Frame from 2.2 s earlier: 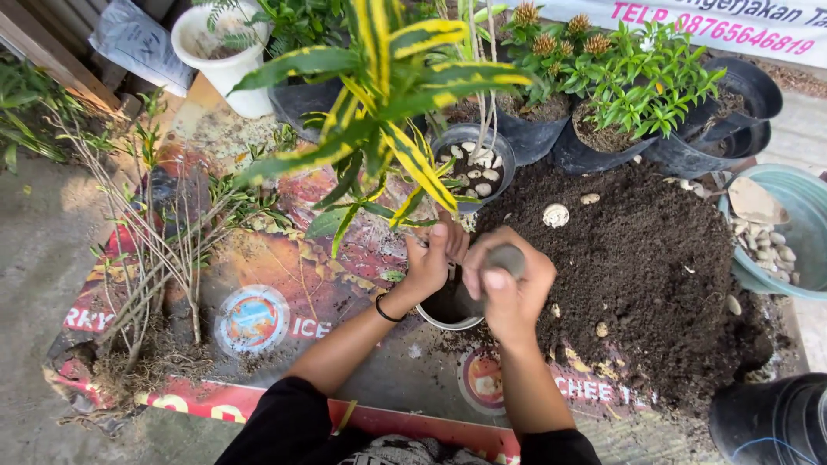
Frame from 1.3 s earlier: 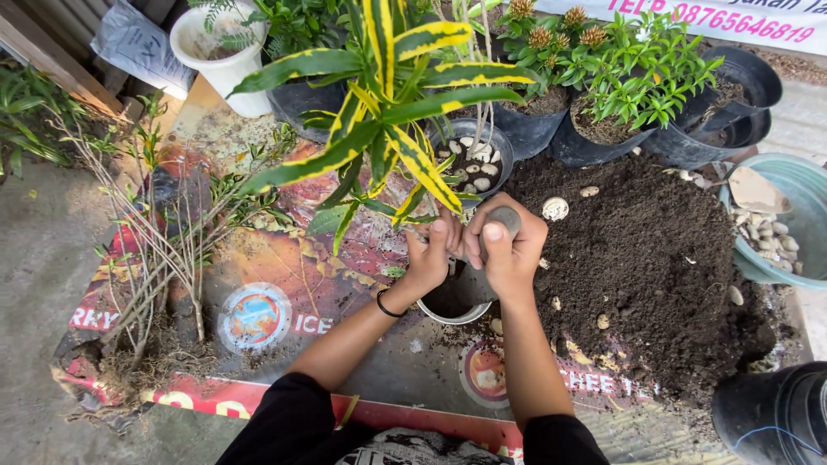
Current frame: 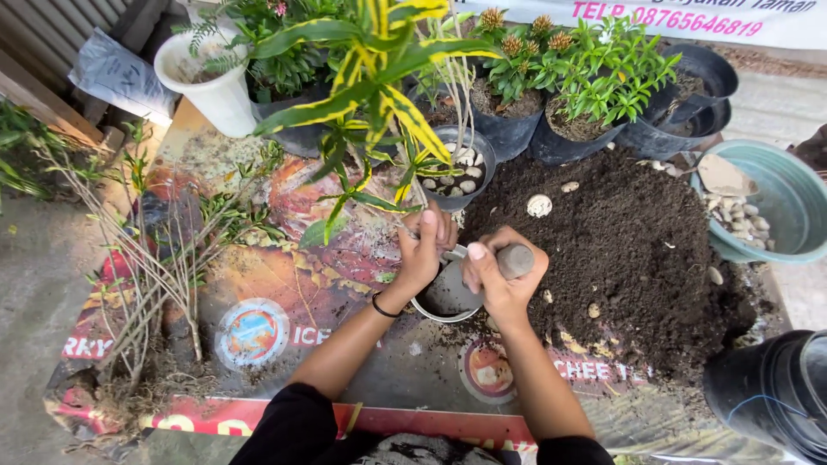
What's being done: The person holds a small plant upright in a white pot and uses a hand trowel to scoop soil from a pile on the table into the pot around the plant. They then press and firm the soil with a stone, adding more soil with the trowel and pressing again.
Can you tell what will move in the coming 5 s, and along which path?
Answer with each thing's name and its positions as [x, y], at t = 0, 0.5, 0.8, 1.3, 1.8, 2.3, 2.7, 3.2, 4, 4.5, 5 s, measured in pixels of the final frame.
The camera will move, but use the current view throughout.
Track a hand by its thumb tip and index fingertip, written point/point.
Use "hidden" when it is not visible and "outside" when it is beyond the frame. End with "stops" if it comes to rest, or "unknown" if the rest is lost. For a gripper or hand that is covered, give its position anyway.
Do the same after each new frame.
metal hand trowel with wooden handle: [483, 275] [478, 276] [485, 275] [498, 287] [482, 276] [506, 272] [536, 268] [497, 264] [495, 297] [472, 310] [484, 316]
croton plant with yellow-green leaves: [379, 119] [379, 121] [384, 118] [382, 126] [383, 121] [379, 132] [374, 190] [369, 198] [372, 131] [379, 122] [374, 126]
right hand: [473, 241]/[484, 259] [467, 244]/[481, 263] [477, 245]/[490, 263] [508, 271]/[519, 283] [471, 254]/[486, 272] [515, 254]/[526, 267] [560, 262]/[566, 261] [482, 259]/[498, 270] [468, 321]/[484, 322] [451, 325]/[468, 327] [457, 336]/[475, 337]

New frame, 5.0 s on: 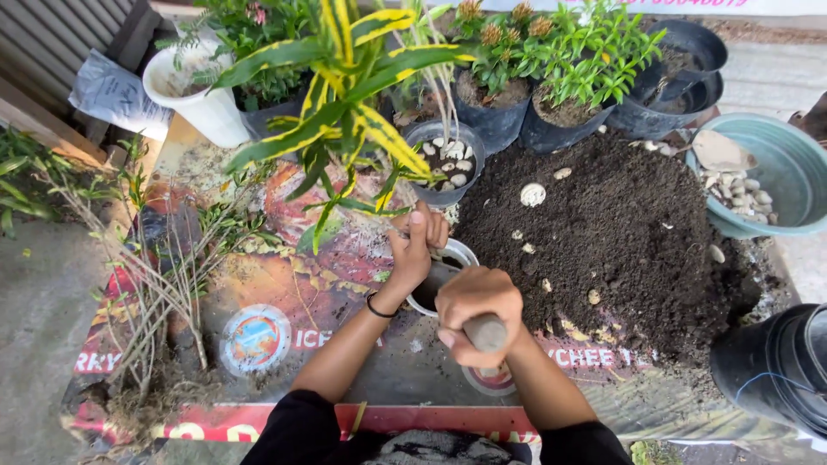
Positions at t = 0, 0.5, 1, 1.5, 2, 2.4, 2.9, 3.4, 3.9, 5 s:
metal hand trowel with wooden handle: [468, 307] [458, 277] [457, 273] [468, 281] [473, 293] [470, 275] [484, 265] [462, 260] [466, 253] [471, 281]
croton plant with yellow-green leaves: [351, 129] [352, 121] [358, 118] [352, 116] [364, 118] [365, 117] [365, 128] [359, 196] [419, 223] hidden
left hand: [414, 215]/[422, 238] [414, 211]/[424, 235] [414, 210]/[425, 233] [414, 205]/[422, 230] [418, 204]/[425, 228] [417, 205]/[425, 230] [416, 204]/[423, 227] [418, 201]/[425, 223] [438, 207]/[438, 230] [446, 231]/[473, 231]
right hand: [443, 329]/[461, 328] [438, 287]/[460, 289] [448, 276]/[468, 280] [451, 293]/[475, 296] [445, 304]/[466, 309] [441, 273]/[457, 279] [465, 277]/[483, 282] [440, 262]/[459, 267] [452, 245]/[466, 244] [504, 278]/[520, 278]

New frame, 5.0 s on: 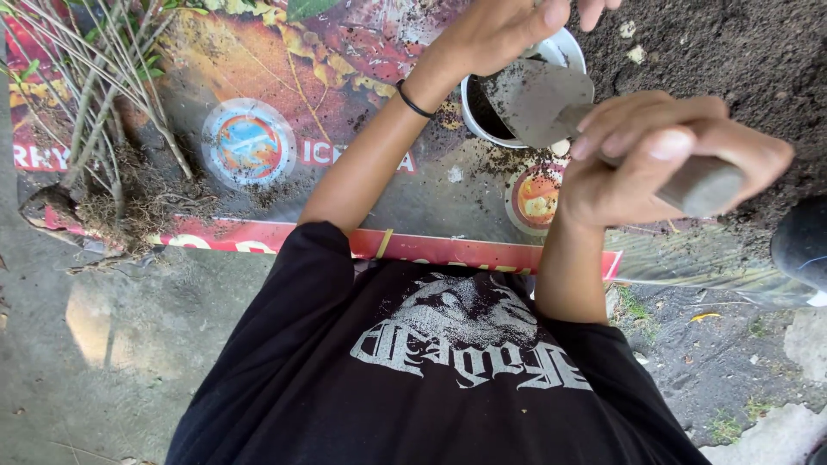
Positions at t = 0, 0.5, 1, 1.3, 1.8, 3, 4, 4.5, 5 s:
metal hand trowel with wooden handle: [594, 129] [583, 115] [586, 126] [592, 113] [606, 84] [601, 86] [732, 198] [693, 185] [656, 149]
croton plant with yellow-green leaves: hidden outside outside outside outside outside [526, 28] outside outside
left hand: [552, 14]/[583, 19] [545, 8]/[581, 18] [546, 7]/[579, 25] [548, 17]/[580, 31] [546, 27]/[582, 32] outside/[578, 16] [542, 64]/[537, 17] [519, 57]/[524, 20] [521, 66]/[537, 14]
right hand: [674, 141]/[691, 138] [640, 75]/[657, 89] [634, 93]/[643, 106] [655, 51]/[649, 81] [655, 10]/[656, 48] [592, 19]/[619, 38] outside/[819, 233] [729, 231]/[755, 209] [639, 162]/[668, 130]

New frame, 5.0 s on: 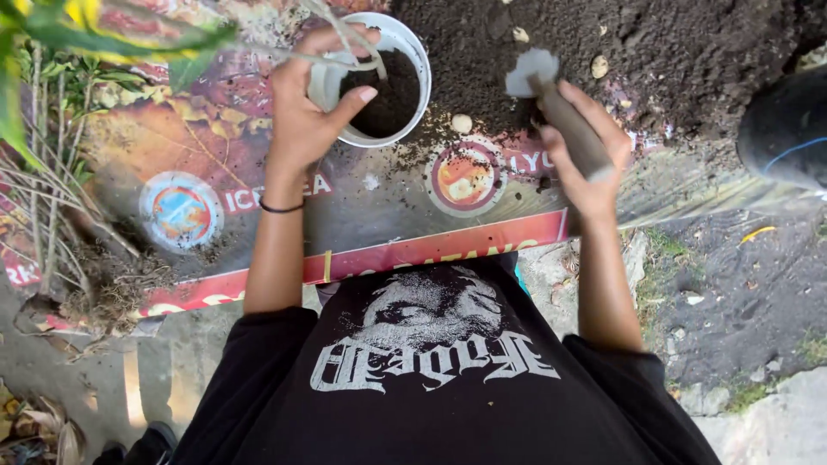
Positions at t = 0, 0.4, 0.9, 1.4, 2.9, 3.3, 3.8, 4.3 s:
metal hand trowel with wooden handle: [558, 110] [610, 86] [610, 55] [646, 65] [677, 64] [598, 74] [442, 49] [412, 55]
croton plant with yellow-green leaves: [168, 32] [208, 3] [203, 0] [223, 3] [280, 19] [325, 25] [329, 24] [336, 29]
left hand: [375, 89]/[359, 40] [369, 96]/[366, 51] [378, 87]/[370, 67] [375, 85]/[363, 67] [371, 90]/[364, 64] [375, 83]/[365, 54] stops
right hand: [547, 128]/[562, 86] [586, 132]/[591, 89] [593, 67]/[607, 43] [642, 90]/[660, 67] [727, 107]/[735, 72] [689, 82]/[665, 64] [429, 22]/[452, 26] [396, 65]/[385, 38]

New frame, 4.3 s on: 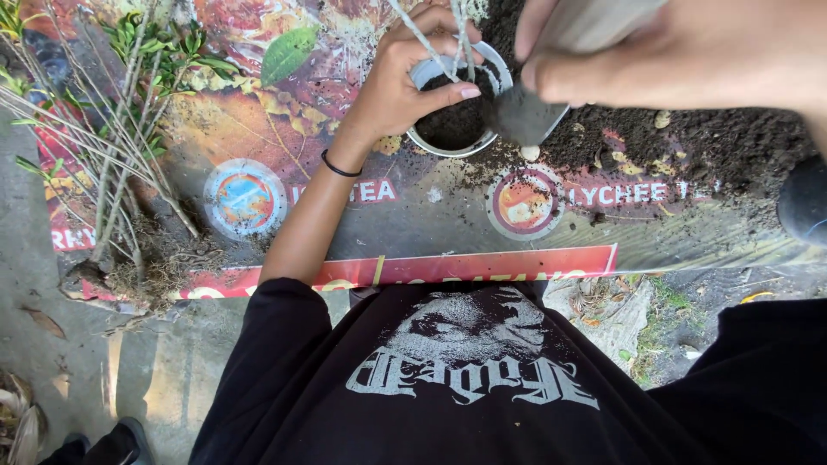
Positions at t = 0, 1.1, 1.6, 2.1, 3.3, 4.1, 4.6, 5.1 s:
metal hand trowel with wooden handle: [553, 75] [490, 136] [508, 59] [511, 108] [497, 90] [527, 85] [516, 91] [586, 55]
croton plant with yellow-green leaves: [446, 36] [451, 46] [413, 31] [444, 51] [434, 49] hidden hidden [451, 61]
left hand: [473, 95]/[471, 64] [467, 87]/[465, 58] [460, 81]/[449, 15] [463, 80]/[469, 37] [455, 84]/[465, 47] unknown
right hand: [538, 82]/[526, 55] [513, 146]/[500, 138] [471, 106]/[480, 70] [517, 40]/outside [552, 57]/[551, 64] [632, 19]/[581, 51] [482, 101]/[509, 100] [764, 23]/[706, 38]

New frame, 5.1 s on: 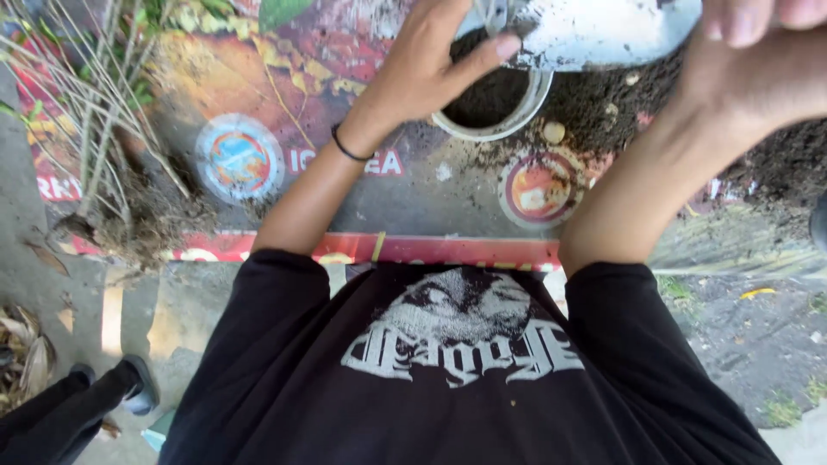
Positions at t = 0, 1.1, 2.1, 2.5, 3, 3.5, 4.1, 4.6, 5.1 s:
metal hand trowel with wooden handle: [640, 26] [610, 106] [562, 109] [543, 127] [592, 158] [518, 138] [559, 132] [614, 110] [605, 105]
croton plant with yellow-green leaves: [491, 15] [480, 15] outside outside outside outside outside [383, 0] [403, 119]
small white plastic pot: [491, 85] [476, 58] [478, 68] [477, 77] [472, 92] [474, 93] [480, 90] [495, 81] [506, 75]
left hand: [508, 56]/outside [410, 37]/outside [481, 143]/[425, 17] [487, 150]/[428, 17] [486, 158]/[430, 34] [472, 157]/[433, 36] [469, 123]/[440, 56] [444, 62]/[466, 43] [450, 61]/[464, 51]
right hand: outside/[781, 20] [746, 82]/[753, 27] [595, 68]/[610, 85] [549, 105]/[570, 114] [643, 152]/[652, 145] [449, 133]/[491, 128] [554, 89]/[588, 95] [653, 48]/[672, 54] [647, 89]/[668, 95]

